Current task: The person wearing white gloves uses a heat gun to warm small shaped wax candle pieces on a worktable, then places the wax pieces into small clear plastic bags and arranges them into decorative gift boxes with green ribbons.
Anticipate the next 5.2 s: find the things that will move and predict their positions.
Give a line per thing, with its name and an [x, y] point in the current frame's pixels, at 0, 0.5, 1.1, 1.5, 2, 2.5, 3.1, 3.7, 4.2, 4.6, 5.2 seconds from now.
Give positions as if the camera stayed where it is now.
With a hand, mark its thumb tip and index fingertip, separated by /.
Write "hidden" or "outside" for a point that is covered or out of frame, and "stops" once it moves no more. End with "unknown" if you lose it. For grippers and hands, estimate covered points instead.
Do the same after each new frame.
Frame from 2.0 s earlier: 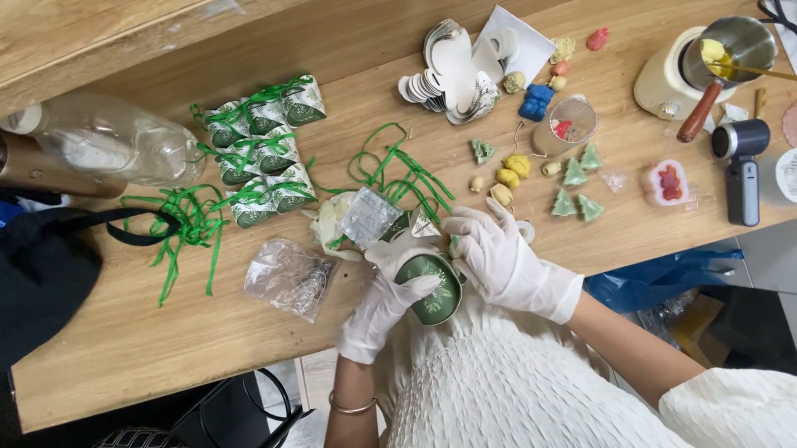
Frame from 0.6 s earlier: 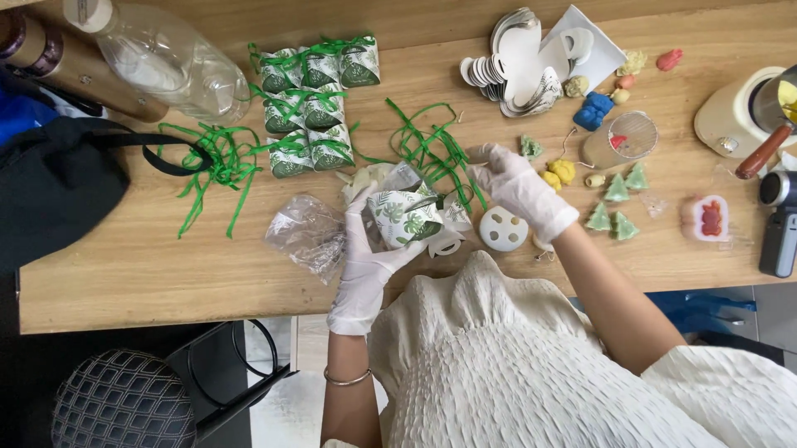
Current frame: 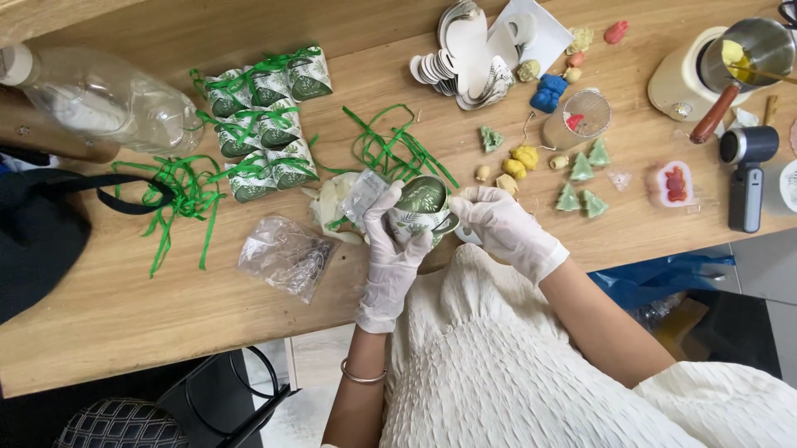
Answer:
green and white leaf-print gift box: [420, 212] [412, 209] [419, 205] [414, 201] [447, 227] [383, 196] [380, 168] stops
small printed clear plastic bag: hidden hidden [432, 198] [407, 201] [445, 232] [598, 202] [538, 244] [554, 266] [545, 266] [503, 237] [475, 227]
blue wax star: hidden hidden hidden hidden hidden [585, 203] [547, 241] [549, 253] [540, 253] [481, 230] [462, 220]
left hand: [435, 234]/[392, 190] [426, 224]/[378, 192] [413, 227]/[393, 193] [396, 210]/[403, 200] [418, 232]/[421, 215] [362, 210]/[368, 202] [523, 232]/[515, 190] [556, 263]/[560, 240] [544, 264]/[545, 233] [488, 243]/[470, 205] [466, 230]/[445, 191]
right hand: [459, 198]/[457, 199] [455, 205]/[435, 201] [449, 223]/[453, 175] [482, 203]/[471, 187] [489, 198]/[498, 168] [621, 193]/[618, 188] [542, 268]/[537, 232] [568, 282]/[571, 252] [563, 272]/[560, 245] [558, 230]/[550, 226] [534, 228]/[520, 220]

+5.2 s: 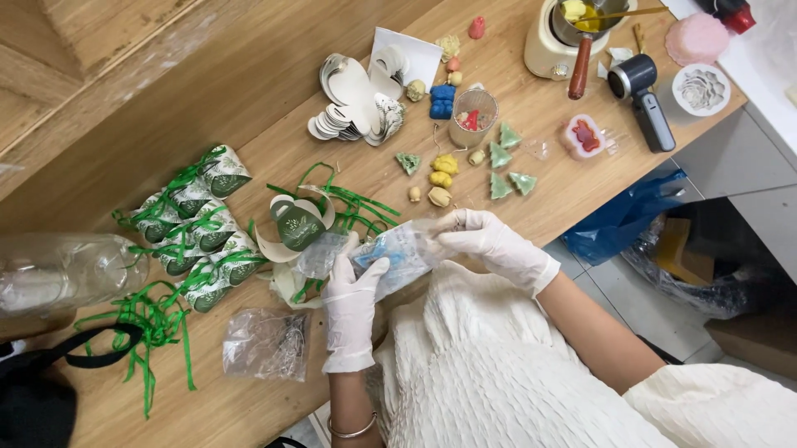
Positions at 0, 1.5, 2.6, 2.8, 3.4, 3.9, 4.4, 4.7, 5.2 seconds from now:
green and white leaf-print gift box: [224, 171] [224, 171] [224, 171] [224, 171] [224, 171] [245, 179] [295, 149] [417, 248] [406, 259]
green ribbon: [210, 157] [210, 157] [210, 157] [210, 157] [210, 157] [236, 156] [269, 155] [372, 233] [387, 218]
small printed clear plastic bag: [398, 255] [374, 268] [387, 262] [384, 268] [354, 211] [359, 207] stops
blue wax star: [380, 255] [389, 253] [352, 176] stops
left hand: [390, 261]/[360, 233] [357, 278]/[348, 264] [385, 287]/[367, 261] [383, 291]/[368, 264] [320, 293]/[259, 300] [240, 196]/[202, 176] [285, 167]/[261, 166] [396, 245]/[385, 221] [399, 284]/[378, 237]
right hand: [446, 236]/[433, 233] [418, 249]/[410, 245] [433, 226]/[424, 211] [439, 223]/[431, 205] [392, 210]/[394, 201] [433, 263]/[424, 241] [437, 257]/[426, 226] [395, 253]/[391, 187] [425, 213]/[402, 196]

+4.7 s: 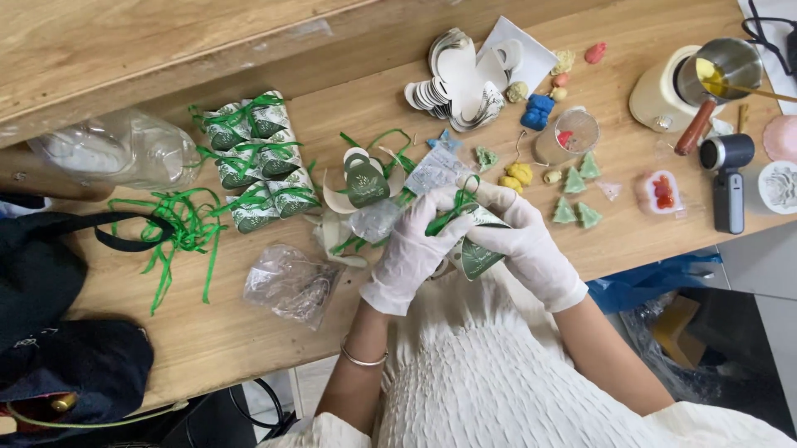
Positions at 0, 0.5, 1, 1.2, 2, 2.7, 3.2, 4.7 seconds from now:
green and white leaf-print gift box: [477, 239] [467, 247] [470, 266] [468, 266] [416, 283] [402, 229] [402, 225] [415, 242]
green ribbon: [453, 209] [476, 198] [512, 201] [474, 217] [431, 166] [363, 163] stops
left hand: [470, 228]/[462, 202] [467, 266]/[454, 215] [477, 292]/[451, 226] [472, 283]/[452, 228] [426, 313]/[398, 243] [408, 243]/[377, 214] [392, 237]/[372, 213] [384, 257]/[378, 218]
right hand: [473, 235]/[484, 171] [516, 206]/[491, 183] [595, 175]/[586, 158] [522, 220]/[537, 177] [457, 124]/[464, 122] [438, 218]/[436, 218] [438, 248]/[429, 244] [447, 260]/[451, 220]

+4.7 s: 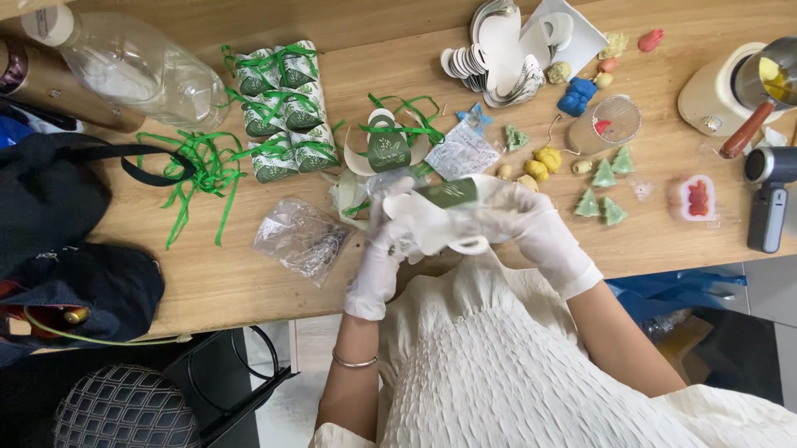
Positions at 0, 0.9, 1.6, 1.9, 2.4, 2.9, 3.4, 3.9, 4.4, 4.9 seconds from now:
green and white leaf-print gift box: [442, 214] [380, 106] stops
small printed clear plastic bag: hidden [529, 203] [552, 217] [537, 212] [532, 221] [529, 199] [488, 176] [404, 180] [436, 180] [484, 205]
small round green wax piece: hidden [503, 207] [538, 226] [524, 220] [511, 228] [517, 199] [552, 195] [587, 126] [561, 121] [543, 118]
left hand: [412, 222]/[409, 183] [528, 233]/[530, 187] [537, 237]/[532, 222] [526, 236]/[516, 218] [509, 238]/[500, 218] [502, 202]/[492, 193] [472, 188]/[461, 178] [386, 204]/[369, 198] [422, 209]/[382, 177] [470, 235]/[465, 190]
right hand: [473, 237]/[483, 196] [531, 210]/[535, 195] [561, 219]/[548, 192] [560, 230]/[560, 189] [553, 233]/[550, 206] [560, 210]/[561, 208] [584, 167]/[546, 160] [574, 130]/[574, 114] [554, 121]/[550, 108] [499, 196]/[491, 171]

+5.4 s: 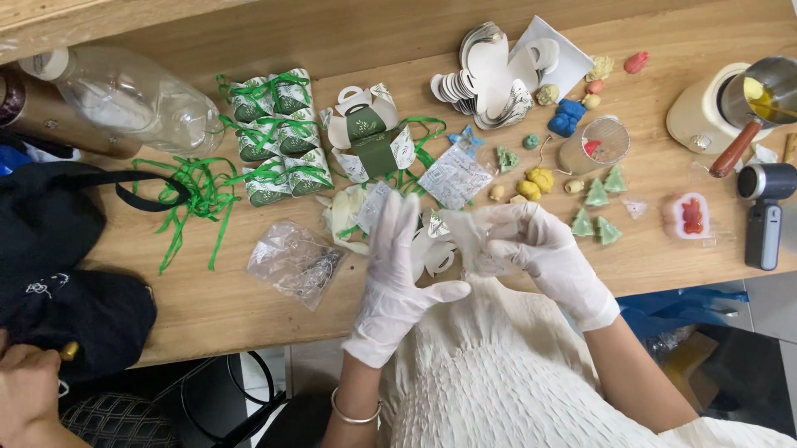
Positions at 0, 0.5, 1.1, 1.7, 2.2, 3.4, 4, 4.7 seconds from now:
small printed clear plastic bag: [455, 177] [455, 177] [453, 184] [488, 251] [477, 264] [333, 299] [330, 279] [456, 269]
small printed clear plastic bag: [463, 241] [452, 263] [379, 273] [471, 258] [472, 273] [323, 308] [322, 287] [450, 278]
small printed clear plastic bag: [376, 208] [376, 208] [376, 208] [376, 208] [376, 208] [376, 208] [417, 219] [472, 251]
left hand: [465, 281]/[399, 199] [451, 273]/[431, 229] [364, 267]/[369, 247] [481, 244]/[476, 229] [438, 239]/[447, 256] [294, 312]/[287, 291] [299, 274]/[304, 270] [452, 262]/[453, 241]
right hand: [497, 243]/[499, 216] [477, 269]/[462, 251] [471, 174]/[477, 144] [490, 238]/[494, 217] [504, 214]/[498, 200] [434, 200]/[442, 197] [428, 209]/[436, 194] [469, 229]/[464, 211]

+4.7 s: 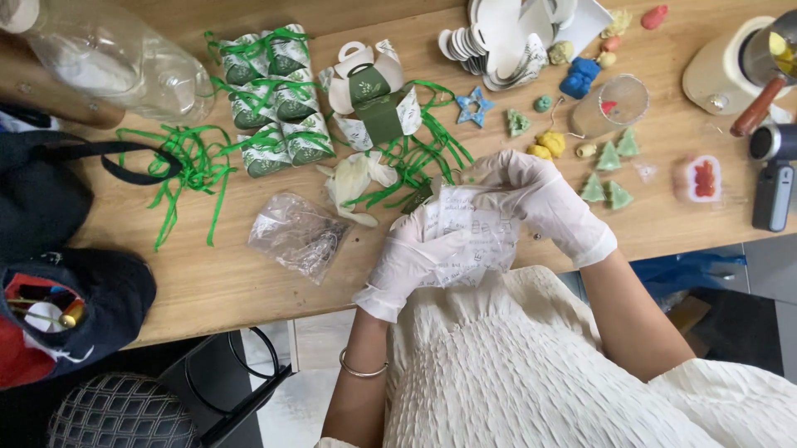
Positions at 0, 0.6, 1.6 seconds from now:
small printed clear plastic bag: [463, 243] [459, 194] [497, 267]
small printed clear plastic bag: [458, 251] [454, 206] [497, 271]
small printed clear plastic bag: [479, 224] [473, 172] [497, 265]
left hand: [461, 234]/[460, 212] [457, 189]/[447, 168] [496, 259]/[462, 199]
right hand: [478, 199]/[473, 180] [517, 204]/[519, 196] [507, 255]/[501, 233]

